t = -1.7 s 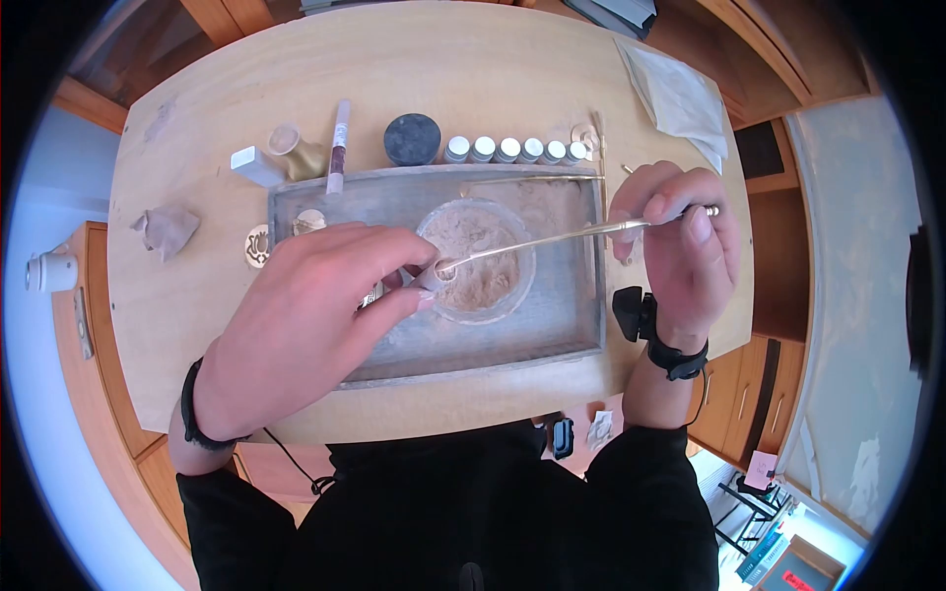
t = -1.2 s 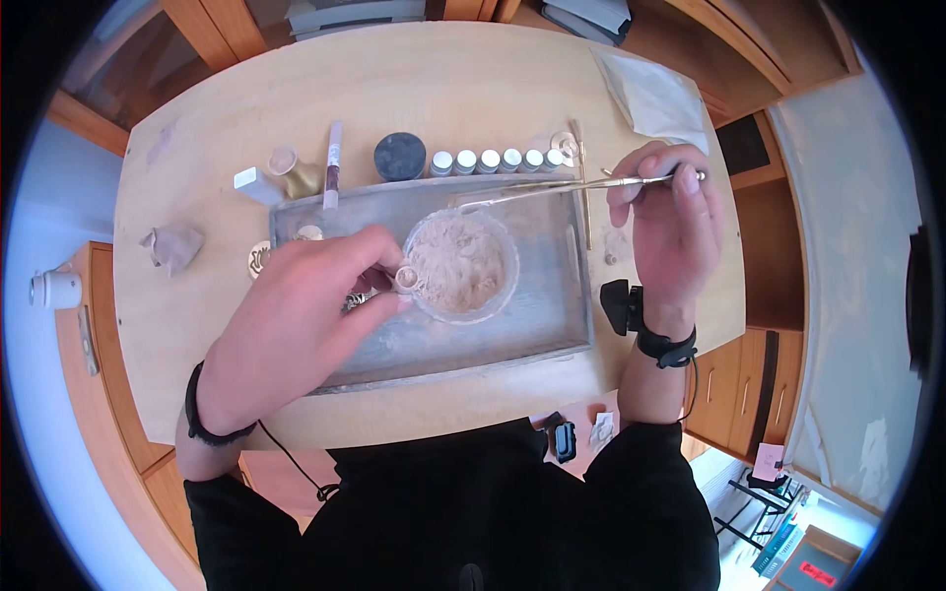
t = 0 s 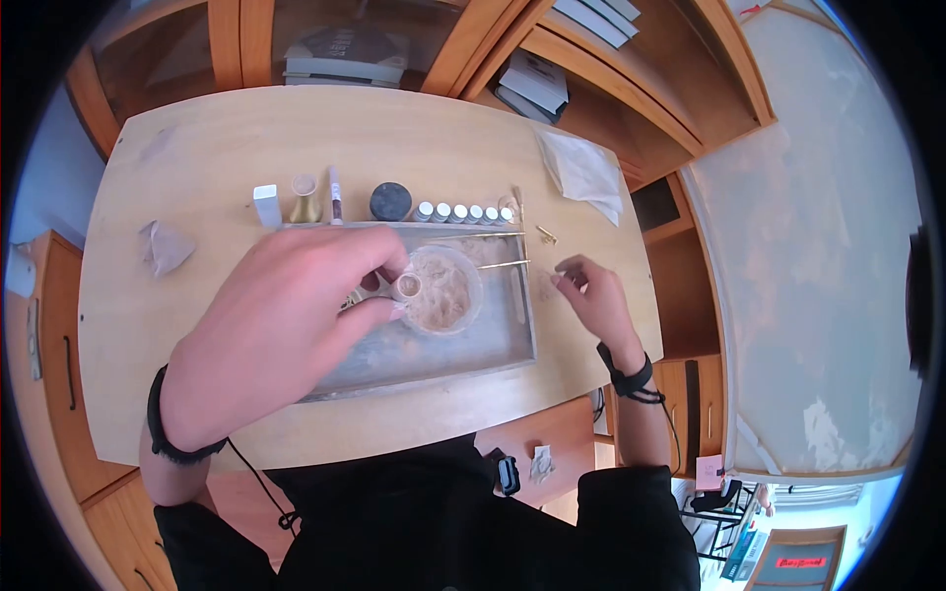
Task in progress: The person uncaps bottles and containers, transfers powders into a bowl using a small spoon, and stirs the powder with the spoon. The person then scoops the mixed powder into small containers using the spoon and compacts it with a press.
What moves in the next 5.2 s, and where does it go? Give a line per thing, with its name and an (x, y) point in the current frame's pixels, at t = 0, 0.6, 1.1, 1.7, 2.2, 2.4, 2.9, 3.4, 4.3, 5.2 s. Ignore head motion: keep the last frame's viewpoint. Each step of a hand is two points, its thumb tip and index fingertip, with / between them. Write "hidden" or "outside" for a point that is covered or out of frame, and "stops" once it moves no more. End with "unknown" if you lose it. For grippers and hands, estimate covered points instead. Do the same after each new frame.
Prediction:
slim clear powder tube: (393, 291) (415, 277) (436, 277) (417, 283) (392, 225) (403, 158) (355, 192) (324, 217) stops
small clear tube cap: (557, 278) (575, 268) (478, 255) (463, 261) (435, 203) (442, 132) hidden hidden hidden hidden
left hand: (381, 307)/(380, 281) (397, 303)/(401, 274) (419, 302)/(415, 276) (414, 304)/(413, 280) (393, 247)/(399, 218) (355, 187)/(348, 138) (288, 133)/(285, 92) (292, 141)/(289, 105) (253, 174)/(265, 123) (310, 161)/(305, 131)
right hand: (554, 280)/(558, 270) (570, 271)/(567, 257) (475, 280)/(489, 260) (471, 274)/(470, 260) (437, 228)/(452, 203) (452, 145)/(466, 129) (379, 203)/(368, 201) (378, 195)/(374, 187) (356, 193)/(378, 181) (469, 216)/(467, 190)

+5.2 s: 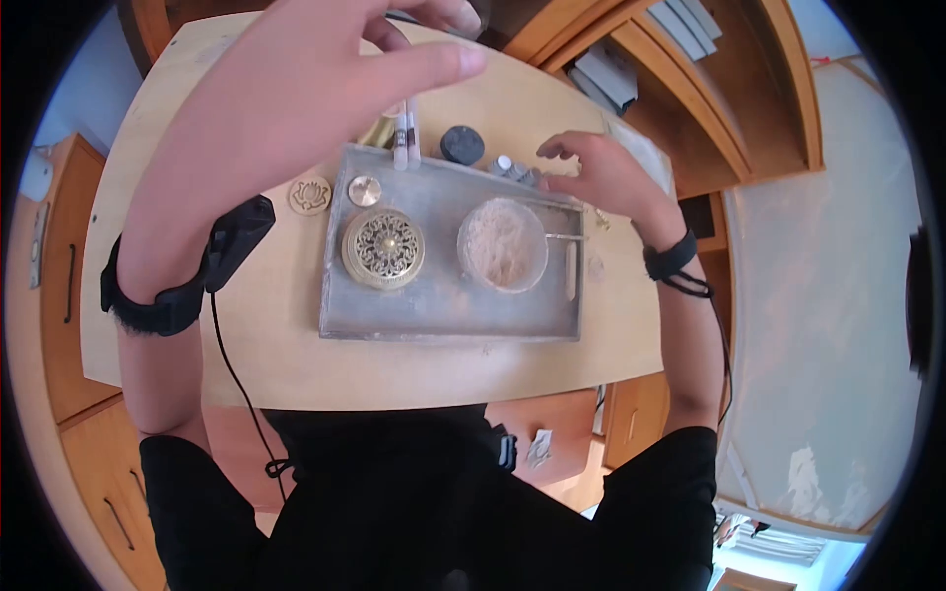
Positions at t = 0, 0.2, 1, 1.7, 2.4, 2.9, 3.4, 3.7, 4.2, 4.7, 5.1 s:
small frosted powder bottle: (528, 179) (534, 179) (538, 168) (533, 118) (426, 88) (366, 102) (398, 136) (403, 160) (480, 205) (466, 216) (523, 262)
silver screw cap: hidden (535, 172) (545, 159) (553, 115) (521, 99) (489, 84) (493, 96) (492, 108) (513, 143) (534, 141) (551, 162)
left hand: (481, 58)/(451, 36) (478, 79)/(451, 38) (451, 83)/(450, 45) (460, 140)/(449, 125) (447, 117)/(434, 98) (444, 131)/(435, 110) (459, 135)/(448, 107) (461, 141)/(453, 104) (483, 168)/(473, 132) (479, 174)/(469, 138) (506, 201)/(496, 164)
right hand: (545, 181)/(545, 157) (540, 183)/(539, 164) (549, 168)/(553, 157) (554, 128)/(560, 109) (456, 85)/(484, 85) (471, 101)/(484, 80) (481, 107)/(499, 93) (482, 115)/(504, 97) (511, 153)/(530, 123) (536, 165)/(528, 126) (552, 198)/(543, 148)

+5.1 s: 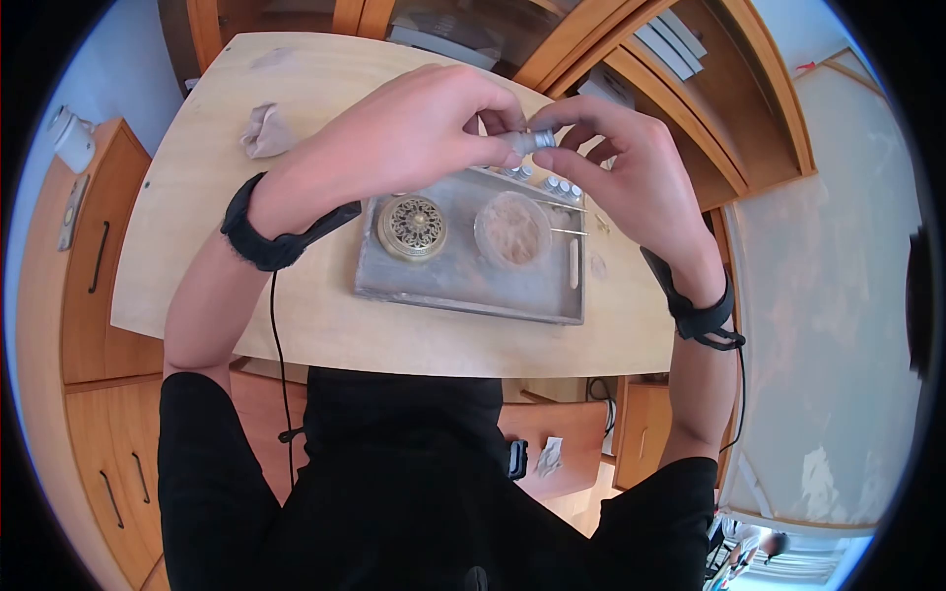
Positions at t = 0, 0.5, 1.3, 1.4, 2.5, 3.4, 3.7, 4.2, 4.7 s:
long gold spoon: (557, 230) (557, 230) (568, 227) (559, 229) (572, 218) (551, 227) (558, 229) (545, 231) (558, 227)
small frosted powder bottle: (516, 143) (508, 127) (493, 164) (488, 165) (506, 186) (513, 205) stops
silver screw cap: (544, 139) (622, 197) hidden hidden hidden hidden hidden hidden hidden
left hand: (512, 159)/(505, 141) (503, 142)/(494, 120) (483, 175)/(491, 151) (478, 177)/(486, 155) (489, 199)/(511, 173) (498, 214)/(518, 191) stops
right hand: (545, 160)/(536, 127) (619, 213)/(625, 201) (577, 238)/(581, 227) (563, 235)/(564, 224) (589, 222)/(591, 216) (566, 231)/(572, 224) (576, 231)/(580, 227) (559, 233)/(565, 230) (573, 230)/(577, 224)

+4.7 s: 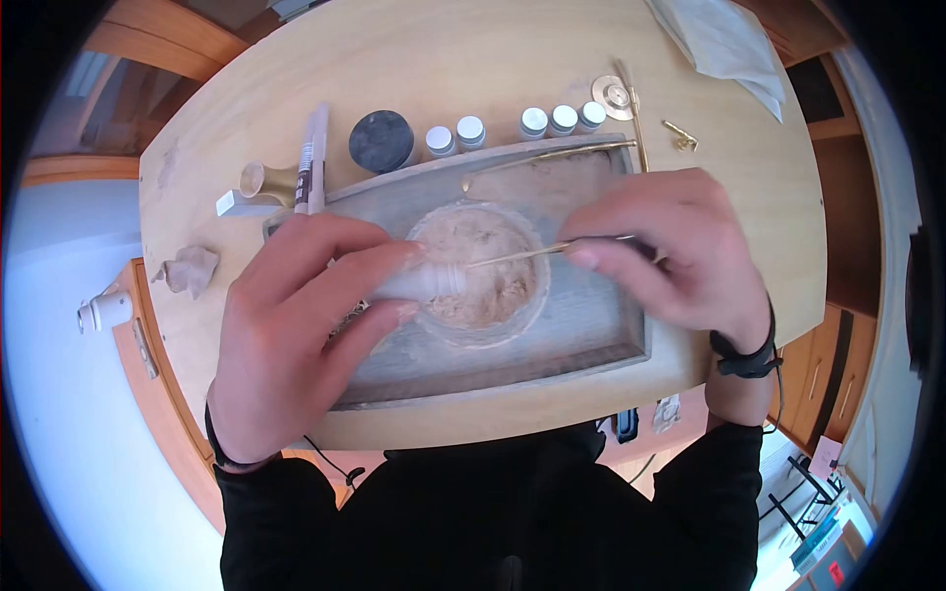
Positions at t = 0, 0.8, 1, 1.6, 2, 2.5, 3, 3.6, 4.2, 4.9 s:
long gold spoon: (544, 250) (527, 258) (542, 263) (522, 264) (552, 247) (549, 251) (559, 244) (534, 262) (531, 262) (533, 243)
small frosted powder bottle: (417, 282) (420, 282) (405, 276) (412, 277) (402, 274) (403, 272) (412, 280) (413, 284) (413, 287) (385, 268)
left hand: (389, 317)/(401, 257) (378, 315)/(402, 265) (364, 313)/(387, 264) (378, 312)/(392, 254) (364, 308)/(379, 257) (363, 307)/(374, 249) (370, 312)/(394, 261) (377, 315)/(396, 263) (380, 318)/(395, 267) (359, 301)/(365, 249)
right hand: (571, 259)/(579, 240) (547, 264)/(552, 248) (565, 267)/(573, 254) (543, 276)/(550, 257) (581, 252)/(589, 246) (572, 269)/(579, 250) (589, 245)/(584, 238) (549, 267)/(538, 250) (542, 265)/(534, 250) (560, 246)/(550, 234)

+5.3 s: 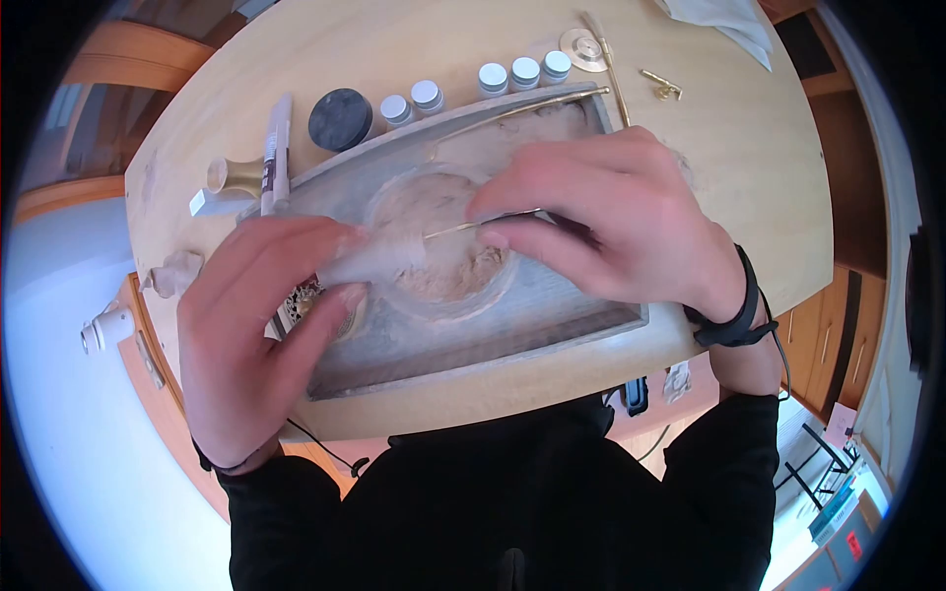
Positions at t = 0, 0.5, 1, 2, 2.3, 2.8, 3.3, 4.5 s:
long gold spoon: (476, 225) (506, 201) (486, 226) (502, 193) (496, 185) (520, 222) (497, 231) (543, 212)
small frosted powder bottle: (371, 262) (345, 254) (371, 263) (311, 253) (305, 247) (339, 268) (340, 268) (332, 273)
left hand: (336, 294)/(343, 240) (319, 293)/(314, 234) (344, 297)/(347, 237) (296, 288)/(281, 230) (296, 286)/(276, 225) (328, 306)/(311, 250) (329, 305)/(307, 245) (318, 302)/(302, 248)
right hand: (500, 223)/(486, 207) (535, 201)/(529, 189) (513, 230)/(505, 214) (547, 197)/(535, 178) (537, 203)/(525, 175) (557, 220)/(545, 207) (525, 223)/(503, 209) (585, 210)/(562, 196)

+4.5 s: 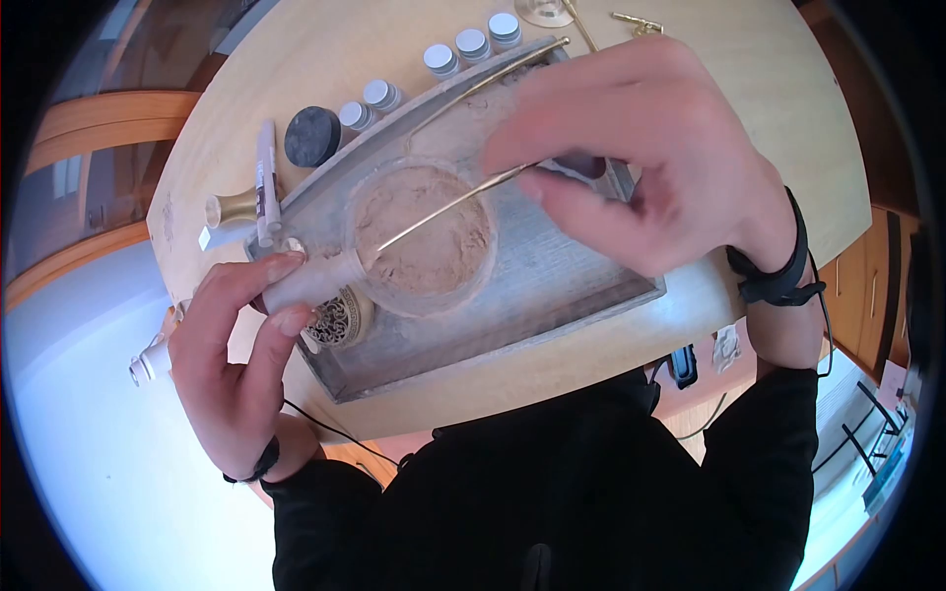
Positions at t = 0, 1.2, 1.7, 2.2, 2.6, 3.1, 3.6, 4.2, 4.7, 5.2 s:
long gold spoon: (488, 185) (484, 153) (481, 179) (505, 179) (496, 199) (474, 125) (481, 143) (492, 182) (488, 176) (481, 138)
small frosted powder bottle: (312, 282) (338, 267) (348, 277) (332, 259) (335, 265) (354, 264) (355, 257) (354, 263) (343, 263) (335, 260)
left hand: (304, 311)/(281, 264) (315, 299)/(341, 260) (313, 308)/(329, 268) (316, 280)/(301, 242) (315, 273)/(302, 249) (339, 305)/(312, 260) (318, 300)/(323, 264) (309, 304)/(318, 269) (305, 304)/(303, 278) (302, 297)/(306, 280)
right hand: (541, 173)/(503, 163) (533, 138)/(522, 128) (523, 184)/(507, 166) (540, 207)/(533, 198) (539, 201)/(529, 190) (515, 132)/(516, 120) (513, 137)/(526, 140) (519, 168)/(536, 170) (523, 170)/(536, 170) (508, 163)/(519, 167)

